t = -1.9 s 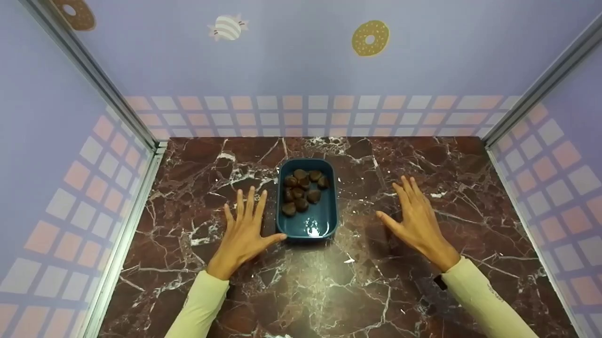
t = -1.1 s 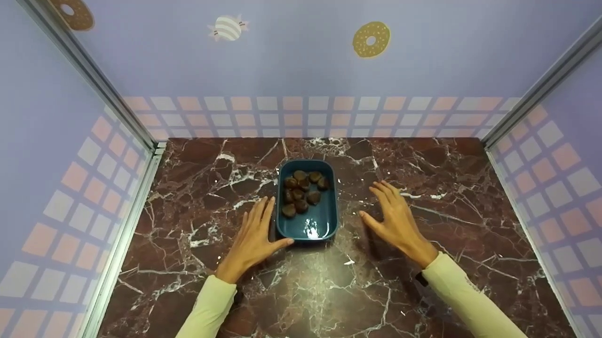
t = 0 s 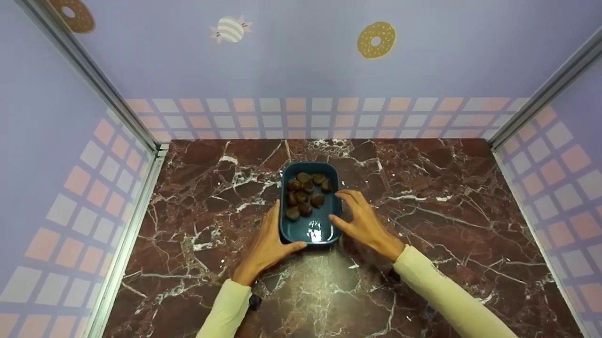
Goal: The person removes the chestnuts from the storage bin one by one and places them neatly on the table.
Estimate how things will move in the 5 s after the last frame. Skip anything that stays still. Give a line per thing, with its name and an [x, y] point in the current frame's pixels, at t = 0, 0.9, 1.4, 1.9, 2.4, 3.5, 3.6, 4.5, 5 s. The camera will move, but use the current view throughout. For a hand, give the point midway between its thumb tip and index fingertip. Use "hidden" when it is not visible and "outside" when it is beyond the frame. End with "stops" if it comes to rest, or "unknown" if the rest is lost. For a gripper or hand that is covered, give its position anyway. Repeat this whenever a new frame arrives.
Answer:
brown chestnut: [305, 207] [305, 207] [305, 207] [305, 207] [304, 209] [306, 211] [306, 210] [327, 204] [345, 201]
right hand: [330, 202] [314, 200] [306, 199] [301, 204] [300, 207] [303, 206] [303, 206] [321, 200] [338, 197]

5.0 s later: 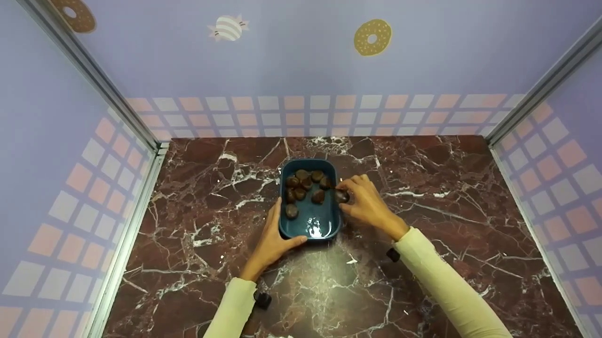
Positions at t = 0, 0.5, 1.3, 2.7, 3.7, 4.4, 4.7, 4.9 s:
brown chestnut: [342, 197] [354, 200] [362, 202] [372, 199] stops
right hand: [336, 193] [350, 197] [358, 200] [369, 194] [357, 197] [340, 196] [332, 195] [327, 195]

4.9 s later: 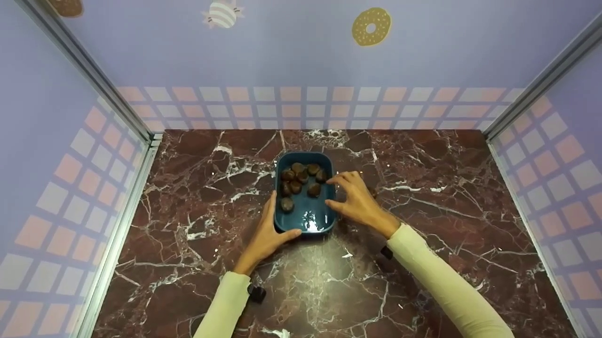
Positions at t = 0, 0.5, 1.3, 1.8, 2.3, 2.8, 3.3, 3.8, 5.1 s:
brown chestnut: [313, 190] [313, 190] [314, 192] [315, 192] [323, 192] [340, 190] [366, 189] [383, 193] [388, 195]
right hand: [323, 189] [315, 187] [309, 188] [311, 190] [317, 188] [334, 186] [361, 186] [378, 189] [385, 192]

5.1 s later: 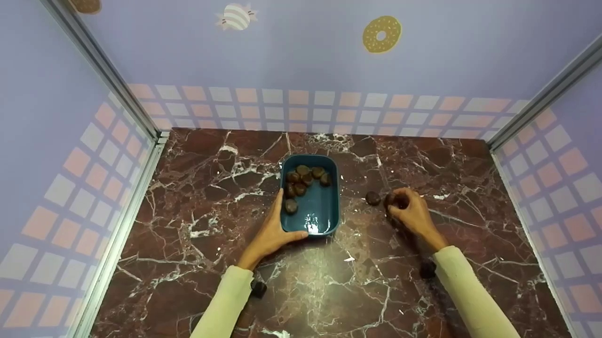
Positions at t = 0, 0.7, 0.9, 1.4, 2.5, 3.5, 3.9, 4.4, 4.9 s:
right hand: [388, 197] [396, 202] [395, 203] [390, 201] [353, 199] [316, 198] [307, 197] [299, 197] [291, 201]

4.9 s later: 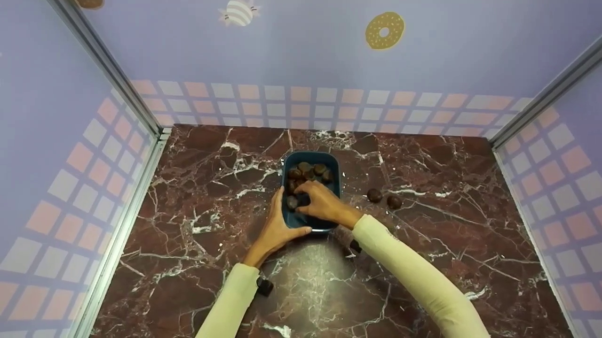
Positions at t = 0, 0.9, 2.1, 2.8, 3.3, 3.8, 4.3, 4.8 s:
brown chestnut: [292, 202] [291, 205] [319, 200] [338, 198] [353, 202] [363, 213] [368, 212] [372, 212]
right hand: [292, 197] [286, 203] [310, 197] [334, 195] [349, 201] [360, 210] [365, 209] [367, 209]

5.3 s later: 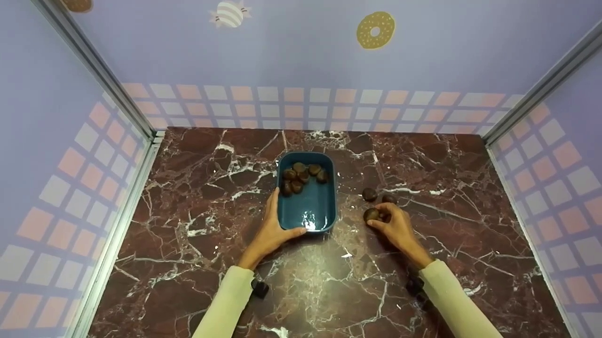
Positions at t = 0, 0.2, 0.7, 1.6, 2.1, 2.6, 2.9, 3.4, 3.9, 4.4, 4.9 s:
right hand: [369, 211] [369, 210] [369, 208] [368, 198] [353, 192] [334, 187] [323, 186] [306, 186] [296, 185] [288, 184] [285, 183]

